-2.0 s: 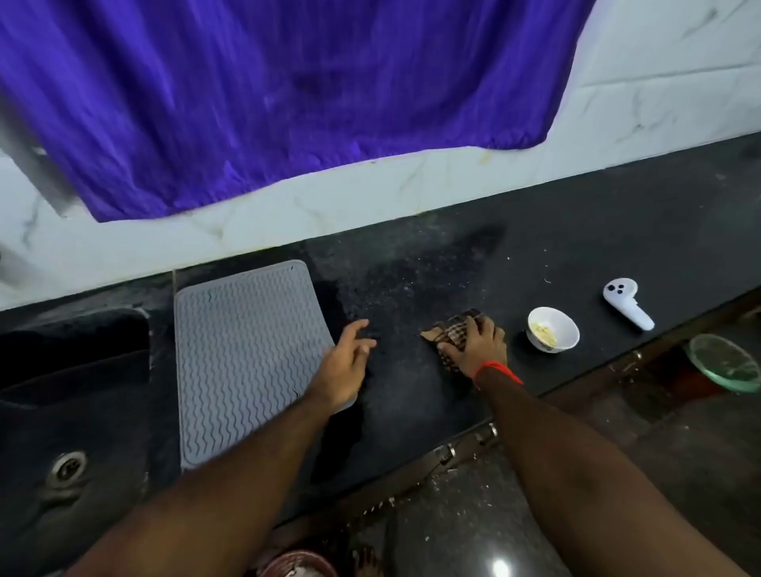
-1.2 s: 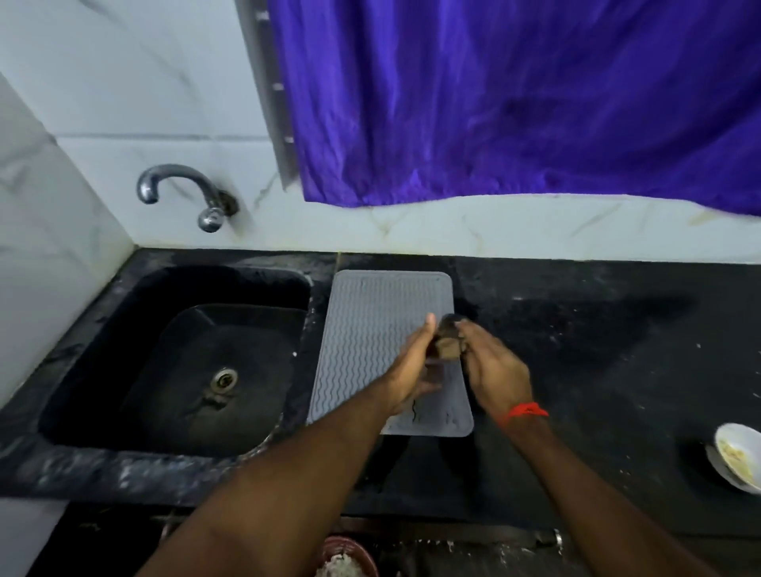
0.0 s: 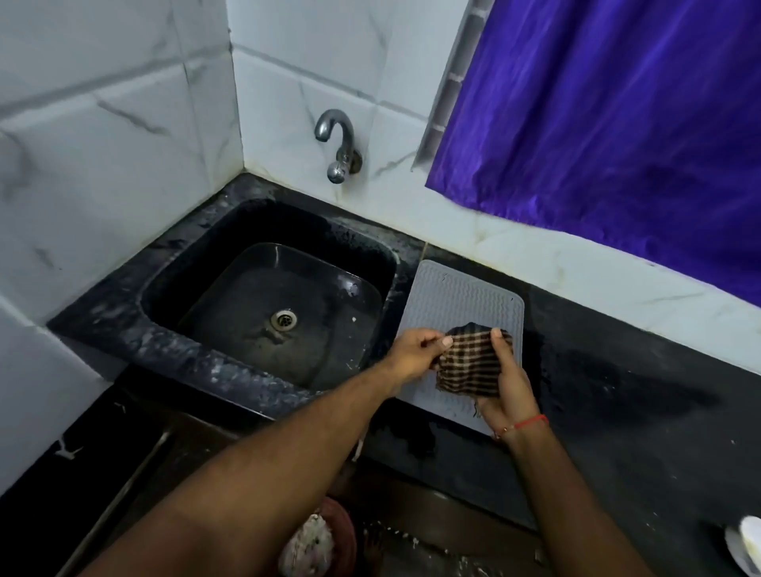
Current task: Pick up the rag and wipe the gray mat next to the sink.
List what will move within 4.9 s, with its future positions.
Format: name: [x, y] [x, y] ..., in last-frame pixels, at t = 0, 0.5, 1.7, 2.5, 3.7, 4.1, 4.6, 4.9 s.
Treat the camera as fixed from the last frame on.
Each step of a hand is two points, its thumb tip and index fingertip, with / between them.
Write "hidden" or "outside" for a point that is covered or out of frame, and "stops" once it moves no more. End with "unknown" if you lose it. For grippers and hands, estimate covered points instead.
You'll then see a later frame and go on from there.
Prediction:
brown checkered rag: [471, 360] [502, 341] [420, 348] [414, 335] [418, 300] [439, 264] [418, 323] [412, 393]
left hand: [449, 338]/[451, 345] [481, 319]/[485, 322] [437, 385]/[380, 355] [444, 389]/[372, 359] [442, 389]/[376, 355] [441, 387]/[376, 355] [445, 386]/[378, 354] [436, 399]/[375, 357]
right hand: [489, 332]/[466, 334] [508, 317]/[492, 302] [439, 347]/[416, 340] [425, 338]/[408, 329] [434, 307]/[420, 292] [449, 265]/[442, 254] [426, 330]/[413, 316] [425, 400]/[402, 383]

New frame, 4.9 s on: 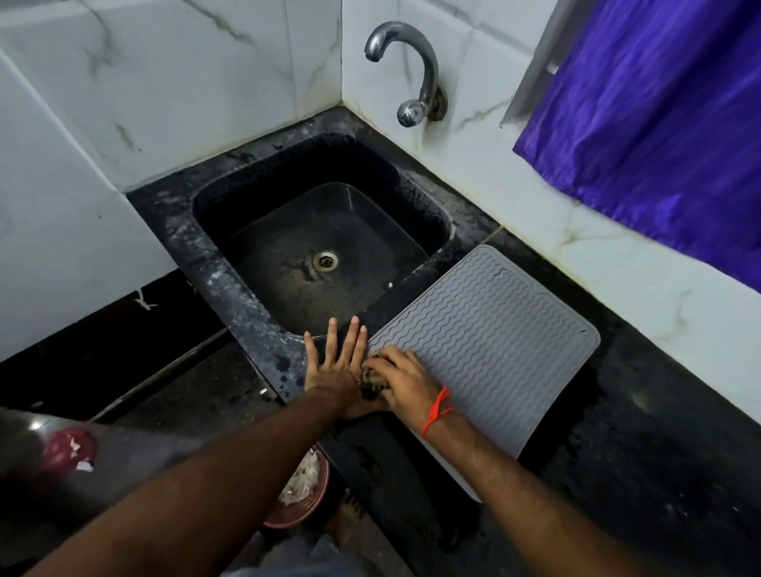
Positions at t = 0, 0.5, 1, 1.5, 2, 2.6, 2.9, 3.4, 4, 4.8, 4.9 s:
brown checkered rag: [373, 379] [502, 283] [424, 338] [416, 352] [407, 348] [424, 317] [401, 353] [465, 281] [434, 282] [510, 280] [504, 285]
left hand: [396, 399]/[357, 325] [406, 406]/[360, 326] [408, 406]/[361, 324] [377, 423]/[362, 328] [328, 315]/[340, 321] [383, 381]/[384, 365] [383, 384]/[381, 375] [384, 383]/[382, 372] [383, 374]/[386, 364] [376, 362]/[398, 330] [379, 357]/[400, 330]
right hand: [384, 394]/[368, 364] [509, 295]/[507, 272] [429, 355]/[424, 329] [423, 362]/[411, 335] [408, 358]/[403, 332] [442, 331]/[418, 306] [421, 358]/[394, 348] [475, 286]/[462, 281] [438, 285]/[436, 277] [515, 294]/[508, 273] [511, 297]/[506, 276]

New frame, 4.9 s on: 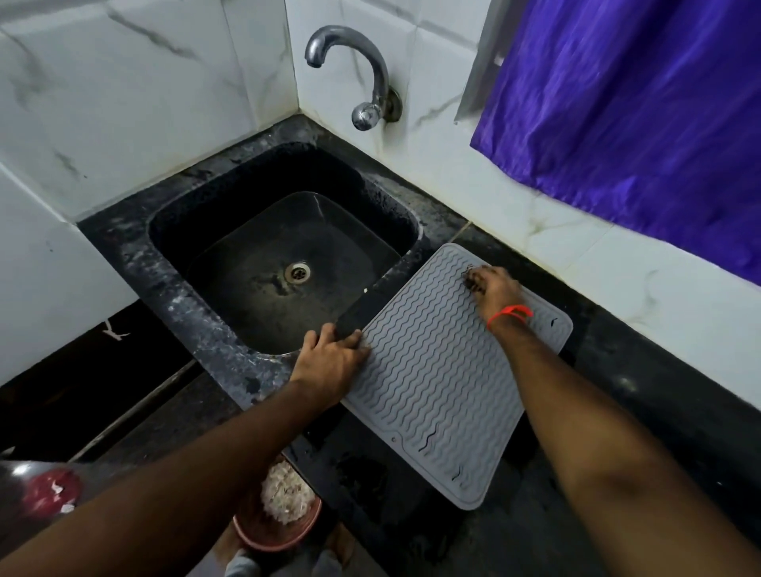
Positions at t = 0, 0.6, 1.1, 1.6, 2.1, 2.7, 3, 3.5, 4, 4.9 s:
brown checkered rag: [474, 281] [400, 358] [379, 409] [476, 259] [445, 273] [371, 365] [351, 397] [471, 308] [389, 387] [354, 410]
left hand: [352, 368]/[371, 337] [359, 385]/[371, 342] [340, 393]/[366, 344] [341, 388]/[365, 335] [350, 392]/[365, 334] [347, 399]/[364, 337] [332, 401]/[362, 341] [345, 394]/[365, 339] [344, 396]/[364, 339] [334, 388]/[362, 338]
right hand: [482, 292]/[475, 271] [404, 370]/[400, 346] [370, 418]/[360, 402] [479, 265]/[478, 252] [454, 280]/[449, 272] [373, 373]/[374, 354] [358, 409]/[348, 386] [471, 315]/[472, 295] [395, 402]/[393, 379] [364, 424]/[356, 405]

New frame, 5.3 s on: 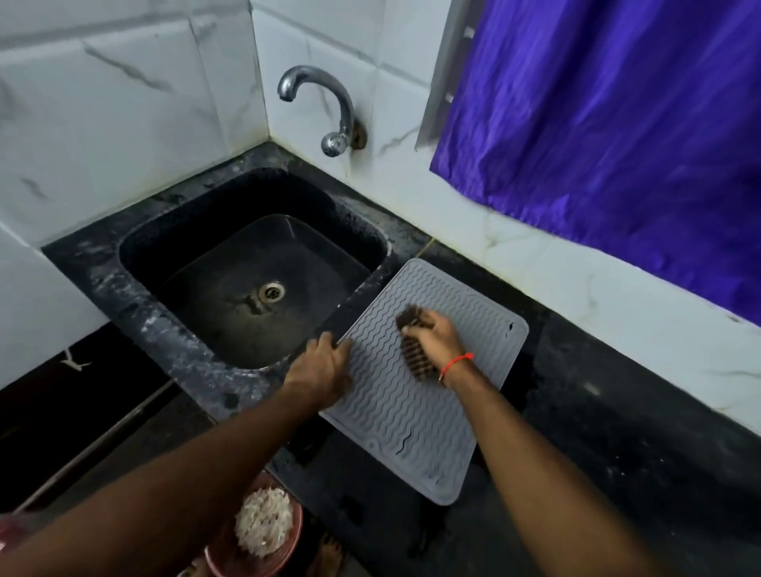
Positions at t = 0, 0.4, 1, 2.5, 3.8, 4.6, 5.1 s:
brown checkered rag: [414, 341] [436, 286] [418, 289] [404, 331] [447, 268] [349, 409] [341, 382]
left hand: [351, 380]/[350, 336] [354, 381]/[351, 341] [346, 362]/[349, 342] [366, 407]/[354, 336] [364, 405]/[352, 335] [334, 372]/[345, 344] [347, 339]/[353, 350]
right hand: [403, 333]/[404, 318] [444, 294]/[441, 275] [422, 297]/[422, 285] [419, 340]/[400, 330] [460, 277]/[449, 259] [353, 430]/[350, 409] [350, 397]/[347, 384]

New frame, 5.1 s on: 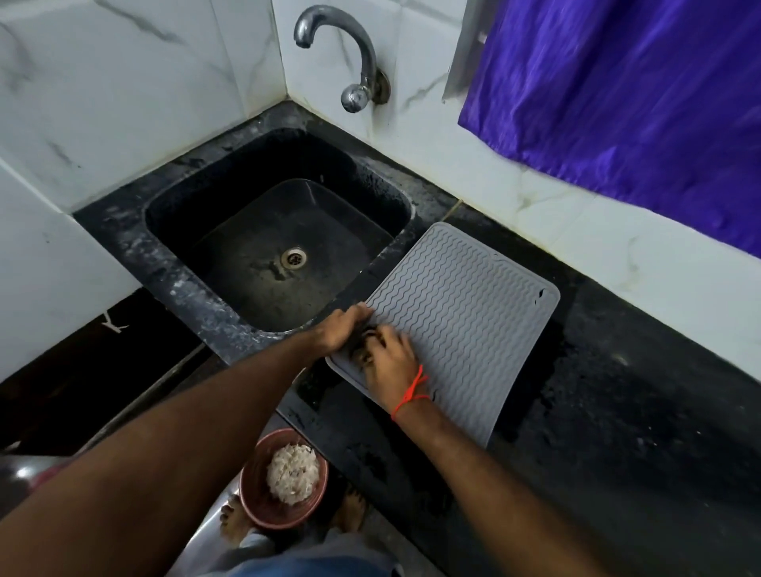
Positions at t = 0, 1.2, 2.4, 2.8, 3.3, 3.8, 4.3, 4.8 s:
brown checkered rag: [364, 347] [357, 343] [382, 377] [397, 354] [409, 346] [419, 364] [425, 356] [457, 277]
left hand: [369, 304]/[375, 316] [369, 276]/[372, 316] [364, 340]/[370, 308] [367, 336]/[370, 307] [369, 338]/[372, 308] [378, 373]/[371, 308] [397, 387]/[377, 309] [398, 384]/[387, 305]
right hand: [373, 362]/[370, 350] [363, 357]/[358, 346] [396, 398]/[384, 379] [409, 372]/[395, 353] [420, 364]/[407, 340] [416, 366]/[405, 343] [417, 361]/[409, 343] [462, 290]/[461, 273]

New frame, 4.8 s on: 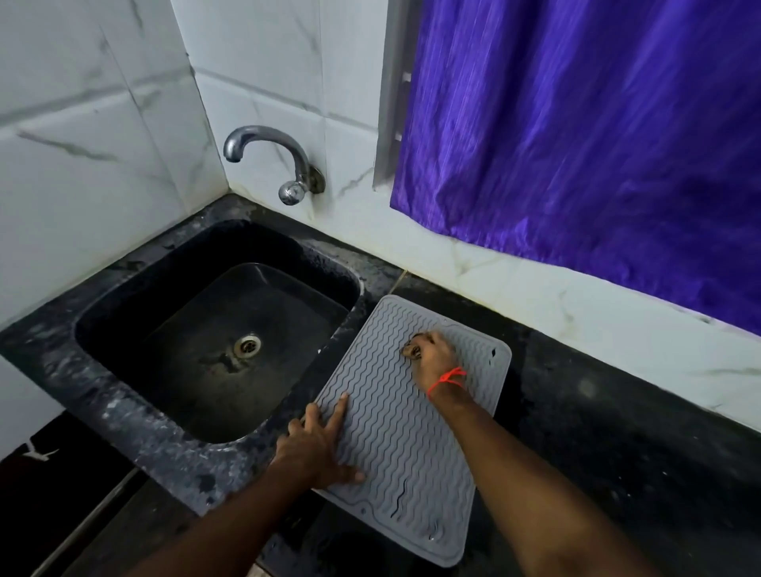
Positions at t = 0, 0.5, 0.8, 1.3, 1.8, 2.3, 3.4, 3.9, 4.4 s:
brown checkered rag: [411, 350] [416, 313] [409, 318] [391, 356] [350, 442] [366, 471] [364, 406] [339, 480] [437, 329]
left hand: [365, 479]/[344, 391] [366, 477]/[344, 390] [365, 476]/[344, 391] [365, 482]/[345, 392] [322, 447]/[333, 398] [323, 446]/[336, 402] [333, 423]/[336, 414] [321, 430]/[324, 425] [339, 431]/[345, 412]
right hand: [418, 362]/[414, 344] [423, 318]/[420, 305] [418, 327]/[414, 309] [400, 367]/[395, 346] [349, 451]/[348, 433] [359, 468]/[351, 442] [365, 404]/[360, 385] [342, 483]/[332, 468] [445, 338]/[438, 322]

